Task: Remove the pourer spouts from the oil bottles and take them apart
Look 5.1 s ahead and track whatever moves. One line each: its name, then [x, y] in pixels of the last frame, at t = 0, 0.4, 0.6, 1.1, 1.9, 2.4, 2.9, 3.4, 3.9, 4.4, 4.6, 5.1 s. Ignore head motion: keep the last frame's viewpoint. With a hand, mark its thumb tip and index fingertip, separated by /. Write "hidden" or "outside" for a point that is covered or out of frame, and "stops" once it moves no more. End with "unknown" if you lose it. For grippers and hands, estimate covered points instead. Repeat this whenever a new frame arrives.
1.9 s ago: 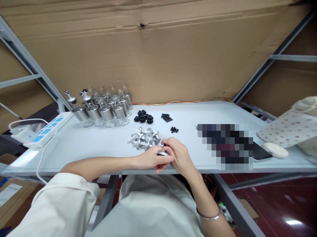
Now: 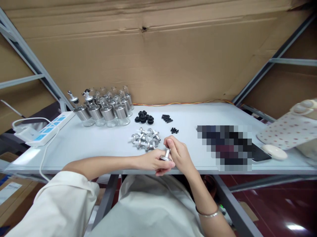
silver pourer spout: [166, 156] [165, 153] [165, 153] [165, 153] [166, 156] [168, 155] [169, 154] [170, 158] [168, 154] [168, 154] [168, 153] [170, 150]
black spout lever: [168, 145] [168, 139] [174, 121] [170, 120] stops
small black spout plug: hidden [164, 145] [162, 145] [160, 144] [163, 145] [166, 145] [167, 143] [170, 139] [179, 133] [177, 135] [175, 132] [175, 132]
left hand: [178, 165]/[164, 170] [177, 159]/[168, 165] [177, 159]/[168, 165] [177, 160]/[169, 165] [178, 170]/[171, 164] [177, 156]/[174, 162] [177, 154]/[175, 160] [180, 166]/[177, 168] [179, 159]/[175, 162] [177, 158]/[175, 162] [176, 163]/[173, 153] [177, 161]/[170, 150]
right hand: [168, 139]/[165, 147] [172, 135]/[168, 137] [179, 123]/[174, 122] [172, 121]/[172, 119] [167, 143]/[166, 151] [169, 142]/[166, 148] [168, 141]/[163, 147] [171, 141]/[175, 139] [184, 136]/[180, 134] [181, 138]/[176, 133] [181, 137]/[176, 138] [175, 139]/[172, 142]

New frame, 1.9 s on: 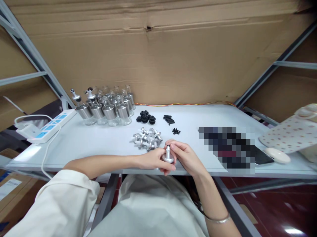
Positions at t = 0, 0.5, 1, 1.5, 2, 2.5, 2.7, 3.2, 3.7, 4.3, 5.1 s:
silver pourer spout: [168, 157] [170, 155] [171, 154] [172, 159] [170, 154] [170, 154] [170, 153] [172, 151] [174, 154] [171, 158] [169, 157]
small black spout plug: [168, 145] [172, 145] [173, 143] [175, 139] [181, 134] [179, 135] [178, 133] stops
black ribbed rubber stopper: hidden [169, 162] [170, 161] hidden hidden hidden hidden hidden [169, 154] [167, 159] [165, 157]
left hand: [181, 171]/[173, 165] [180, 156]/[176, 162] [180, 155]/[177, 161] [182, 167]/[179, 168] [181, 160]/[177, 163] [179, 159]/[177, 163] [178, 163]/[175, 153] [179, 161]/[172, 151] [170, 162]/[165, 155] [167, 166]/[159, 156] [165, 151]/[159, 158]
right hand: [170, 144]/[167, 151] [171, 142]/[168, 149] [170, 141]/[165, 147] [174, 141]/[177, 140] [185, 136]/[182, 135] [182, 138]/[178, 134] [182, 138]/[178, 139] [177, 139]/[173, 143] [175, 149]/[174, 151] [171, 156]/[173, 157] [173, 162]/[168, 159]

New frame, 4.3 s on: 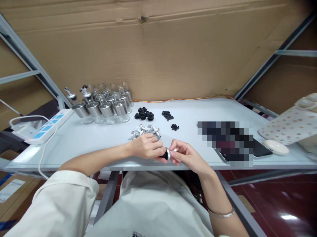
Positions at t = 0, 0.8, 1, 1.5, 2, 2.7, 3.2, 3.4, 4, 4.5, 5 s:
silver pourer spout: [169, 153] [166, 153] [171, 148] [166, 158] [165, 154] [166, 154] [166, 154] [164, 154] [183, 142] [186, 130] [173, 133]
black ribbed rubber stopper: [165, 155] [162, 153] [165, 147] [163, 158] [162, 153] [162, 153] [161, 152] [159, 151] [151, 117] [148, 106] [146, 111]
left hand: [166, 161]/[158, 152] [163, 147]/[157, 154] [165, 150]/[163, 148] [163, 158]/[156, 155] [162, 147]/[153, 151] [160, 147]/[151, 150] [161, 154]/[155, 147] [156, 149]/[152, 148] [151, 112]/[144, 120] [148, 106]/[148, 105] [146, 110]/[145, 110]
right hand: [169, 152]/[171, 153] [171, 158]/[166, 155] [173, 153]/[167, 148] [169, 157]/[175, 169] [162, 158]/[168, 169] [168, 155]/[173, 168] [168, 147]/[176, 166] [167, 151]/[172, 169] [185, 145]/[178, 138] [186, 134]/[182, 133] [176, 137]/[171, 131]

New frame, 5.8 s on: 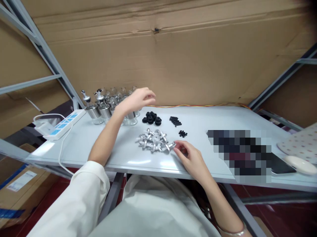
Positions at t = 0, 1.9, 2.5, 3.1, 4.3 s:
glass oil bottle with steel sleeve: [105, 112] [143, 142] [179, 153] stops
silver pourer spout with black lever: [100, 96] [144, 111] [188, 134] [185, 129] [189, 133]
left hand: [154, 100]/[154, 99] [163, 107]/[158, 108] [202, 134]/[194, 132] [188, 137]/[185, 119] [188, 167]/[194, 156]
right hand: [175, 148]/[174, 145] [181, 146]/[175, 144] [202, 144]/[190, 139] [183, 134]/[179, 130] [179, 141]/[181, 142]

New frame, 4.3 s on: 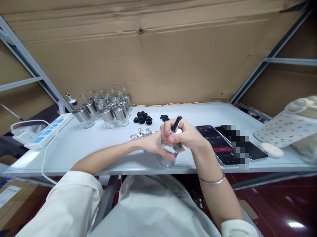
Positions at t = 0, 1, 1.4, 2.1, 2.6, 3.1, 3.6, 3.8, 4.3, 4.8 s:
glass oil bottle with steel sleeve: [168, 151] [169, 149] [170, 149] [171, 152] [171, 151] [173, 153] [151, 144] [105, 126] [92, 116] [93, 115]
silver pourer spout with black lever: [174, 130] [174, 125] [176, 126] [177, 125] [191, 127] [194, 140] [190, 141] [188, 141] [183, 142] [179, 143]
left hand: [176, 162]/[182, 151] [178, 157]/[176, 144] [179, 159]/[178, 147] [180, 161]/[179, 147] [181, 162]/[183, 146] [182, 147]/[187, 128] [150, 129]/[159, 122] [103, 107]/[111, 101] [88, 105]/[87, 103] [94, 105]/[89, 96]
right hand: [164, 139]/[167, 139] [176, 117]/[170, 126] [186, 110]/[174, 124] [181, 103]/[172, 123] [220, 117]/[193, 122] [213, 133]/[196, 137] [205, 133]/[190, 138] [203, 133]/[189, 137] [194, 132]/[182, 139] [186, 132]/[177, 140]

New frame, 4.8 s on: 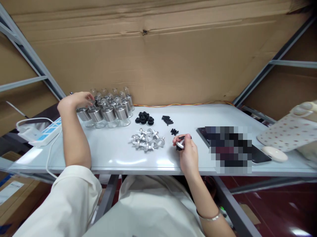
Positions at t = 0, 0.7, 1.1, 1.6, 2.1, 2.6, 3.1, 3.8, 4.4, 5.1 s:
silver pourer spout with black lever: [181, 144] [168, 149] [171, 154] [165, 152] [168, 154] [166, 153] [165, 154] [165, 155] [166, 157] [164, 154]
left hand: [97, 104]/[92, 96] [167, 175]/[182, 175] [171, 155]/[180, 172] [175, 162]/[169, 169] [170, 152]/[172, 165] [176, 162]/[164, 166] [174, 161]/[162, 165] [174, 160]/[161, 164] [174, 159]/[161, 165] [172, 163]/[157, 163]
right hand: [187, 133]/[178, 141] [173, 140]/[167, 146] [175, 141]/[169, 150] [167, 150]/[165, 141] [169, 148]/[163, 144] [167, 148]/[160, 149] [167, 147]/[163, 152] [167, 147]/[165, 154] [166, 147]/[165, 156] [164, 152]/[167, 152]

